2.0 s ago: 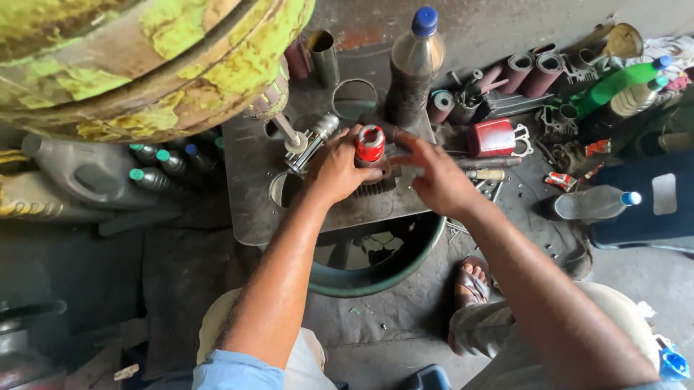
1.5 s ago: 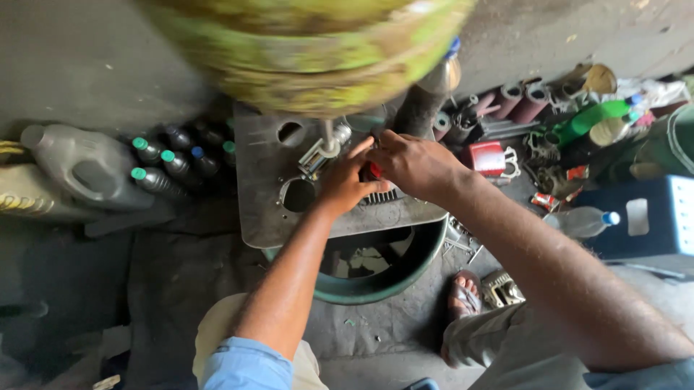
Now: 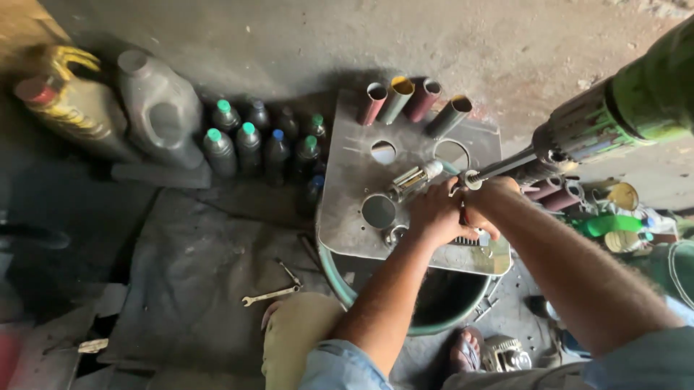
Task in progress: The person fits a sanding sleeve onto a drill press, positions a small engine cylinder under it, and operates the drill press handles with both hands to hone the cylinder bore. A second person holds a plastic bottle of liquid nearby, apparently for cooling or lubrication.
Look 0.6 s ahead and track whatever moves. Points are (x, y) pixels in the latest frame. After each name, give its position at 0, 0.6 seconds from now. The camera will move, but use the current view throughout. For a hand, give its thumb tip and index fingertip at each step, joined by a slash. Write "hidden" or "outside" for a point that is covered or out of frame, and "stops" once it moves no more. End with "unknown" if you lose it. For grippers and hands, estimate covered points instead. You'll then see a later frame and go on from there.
left hand: (474, 238)/(465, 191) (414, 229)/(413, 218)
right hand: (479, 213)/(476, 202) (471, 218)/(473, 216)

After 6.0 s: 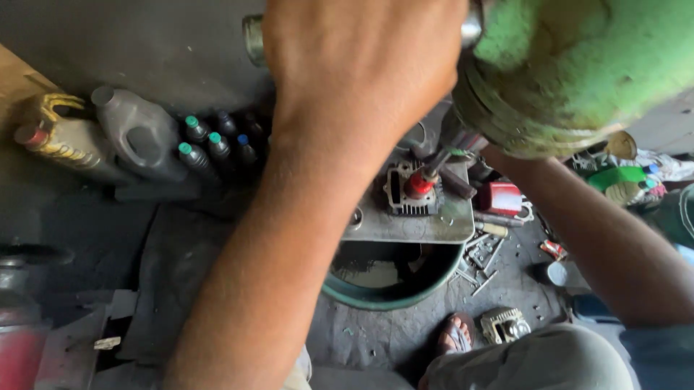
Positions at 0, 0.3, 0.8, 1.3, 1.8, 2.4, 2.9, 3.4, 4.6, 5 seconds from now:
large green two-handled drill: hidden (536, 43) (532, 35) (596, 32) (608, 33) (610, 31) (630, 19) (624, 20) (624, 27) (610, 25)
red honing tool: (419, 184) (419, 184) (419, 184) (419, 184) (419, 184) (419, 184) (419, 184) (433, 192) (461, 244) (461, 244)
finned engine cylinder: (413, 195) (413, 195) (413, 195) (413, 195) (413, 195) (413, 195) (413, 195) (427, 206) (432, 216) (432, 216)
grimy dark bottle with blue cap: hidden hidden hidden (483, 178) (457, 227) hidden hidden hidden (492, 199) (492, 199)
right hand: (491, 143)/(485, 125) (457, 111)/(450, 90) (444, 108)/(433, 81) (498, 158)/(493, 128) (471, 247)/(482, 230) (509, 150)/(546, 125) (492, 133)/(495, 121) (426, 208)/(409, 168) (662, 128)/outside outside

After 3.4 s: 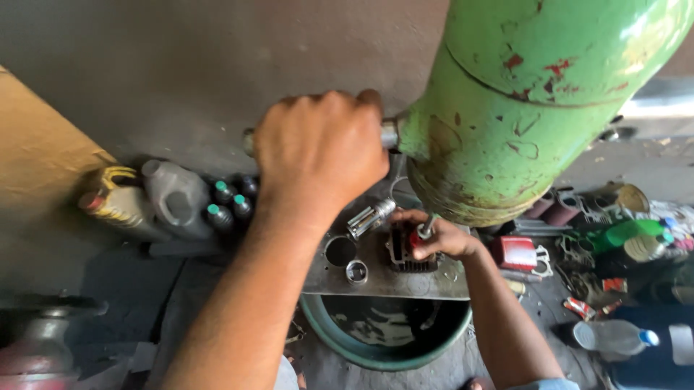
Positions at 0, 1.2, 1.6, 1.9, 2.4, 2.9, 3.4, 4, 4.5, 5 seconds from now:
large green two-handled drill: (520, 97) (519, 104) (512, 101) (514, 104) (503, 120) (502, 140) (515, 117) (505, 131) (505, 131) (500, 114)
red honing tool: (420, 236) (420, 285) (420, 285) (427, 277) (429, 270) (428, 263) (422, 261) (422, 260) (422, 252) (416, 238)
left hand: (352, 130)/(348, 125) (359, 143)/(362, 129) (362, 137)/(362, 124) (366, 145)/(365, 123) (368, 148)/(364, 128) (369, 175)/(360, 171) (369, 154)/(356, 137) (370, 161)/(355, 136) (369, 169)/(369, 166) (353, 115)/(351, 101)
right hand: (414, 251)/(399, 214) (587, 177)/(643, 48) (613, 134)/(646, 85) (618, 147)/(644, 79) (618, 146)/(636, 98) (595, 150)/(604, 116) (602, 121)/(631, 84) (596, 128)/(624, 114) (573, 118)/(603, 114) (581, 120)/(609, 78)

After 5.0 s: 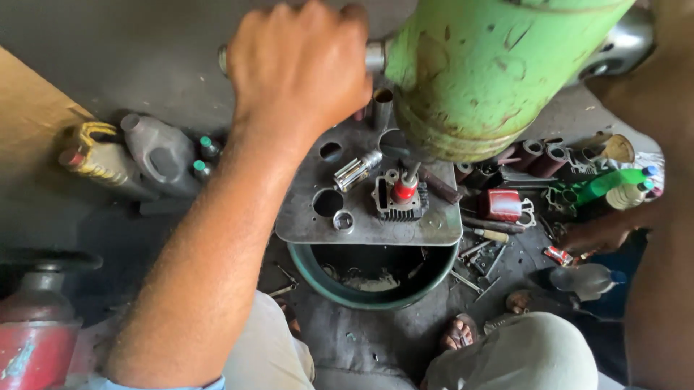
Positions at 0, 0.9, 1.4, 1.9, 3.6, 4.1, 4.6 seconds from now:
large green two-handled drill: (493, 60) (495, 52) (481, 81) (492, 61) (477, 88) (484, 79) (480, 84)
red honing tool: (404, 190) (402, 194) (404, 208) (402, 207) (402, 212) (401, 206) (404, 203)
left hand: (342, 57)/(340, 42) (337, 81)/(337, 75) (350, 114)/(337, 93) (343, 104)/(342, 105) (342, 113)/(332, 91) (339, 104)/(337, 99) (340, 87)/(332, 63)
right hand: (576, 71)/(607, 23) (577, 66)/(604, 7) (577, 88)/(596, 85) (566, 72)/(596, 31) (598, 93)/(616, 84) (562, 74)/(586, 47) (579, 95)/(598, 68)

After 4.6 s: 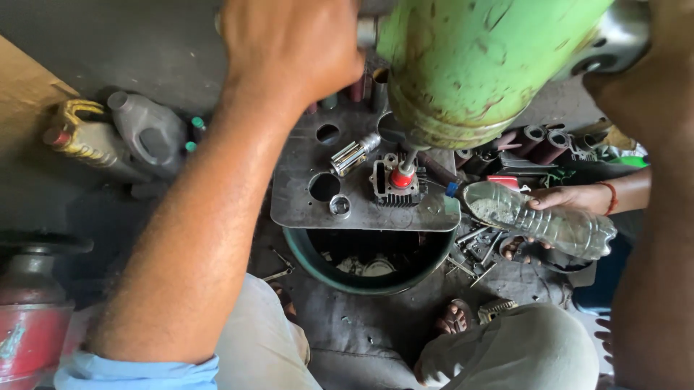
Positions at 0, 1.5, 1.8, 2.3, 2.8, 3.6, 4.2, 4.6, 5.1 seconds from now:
large green two-handled drill: (483, 54) (477, 40) (480, 42) (446, 47) (416, 46) (467, 30) (515, 15) (507, 4) (514, 17)
red honing tool: (402, 177) (405, 174) (407, 184) (407, 184) (407, 184) (407, 184) (407, 184) (407, 184) (419, 173)
left hand: (340, 54)/(332, 27) (335, 50)/(338, 45) (334, 50)/(339, 44) (357, 23)/(343, 68) (374, 13)/(357, 54) (433, 63)/(404, 92) (375, 76)/(380, 85) (356, 40)/(353, 29) (369, 21)/(364, 30)
right hand: (582, 68)/(603, 40) (565, 69)/outside (568, 73)/(622, 13) (363, 196)/(352, 175) (381, 135)/(363, 129) (428, 194)/(415, 182) (416, 217)/(407, 206) (570, 99)/outside (584, 11)/outside

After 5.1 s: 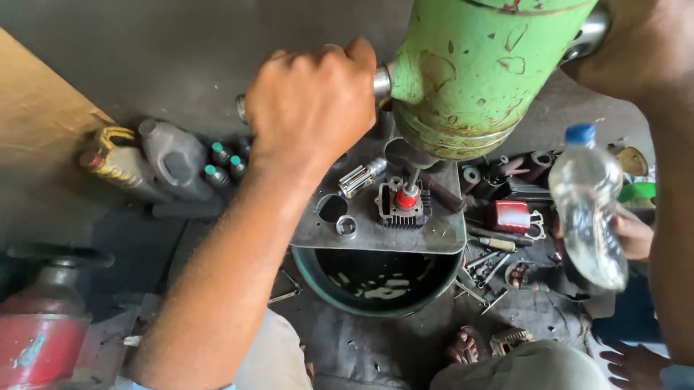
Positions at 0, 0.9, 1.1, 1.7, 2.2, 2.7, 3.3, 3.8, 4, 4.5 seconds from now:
large green two-handled drill: (483, 60) (455, 72) (459, 74) (466, 70) (461, 76) (457, 58) (467, 53) (454, 52) (458, 52) (455, 59)
red honing tool: (407, 198) (398, 199) (399, 199) (401, 200) (399, 196) (392, 198) (391, 197) (388, 186) stops
left hand: (347, 67)/(343, 75) (332, 79)/(326, 68) (332, 80)/(328, 73) (335, 98)/(333, 92) (328, 102)/(326, 100) (333, 89)/(317, 81) (328, 83)/(313, 72) (323, 72)/(313, 63) (320, 64)/(314, 57) (308, 65)/(305, 55)
right hand: (553, 50)/(557, 14) (563, 75)/(580, 39) (559, 82)/(575, 43) (586, 73)/(583, 68) (568, 77)/(567, 62) (572, 57)/(586, 49) (553, 54)/(581, 23) (544, 40)/(559, 6) (543, 54)/(549, 8) (555, 76)/(572, 5)

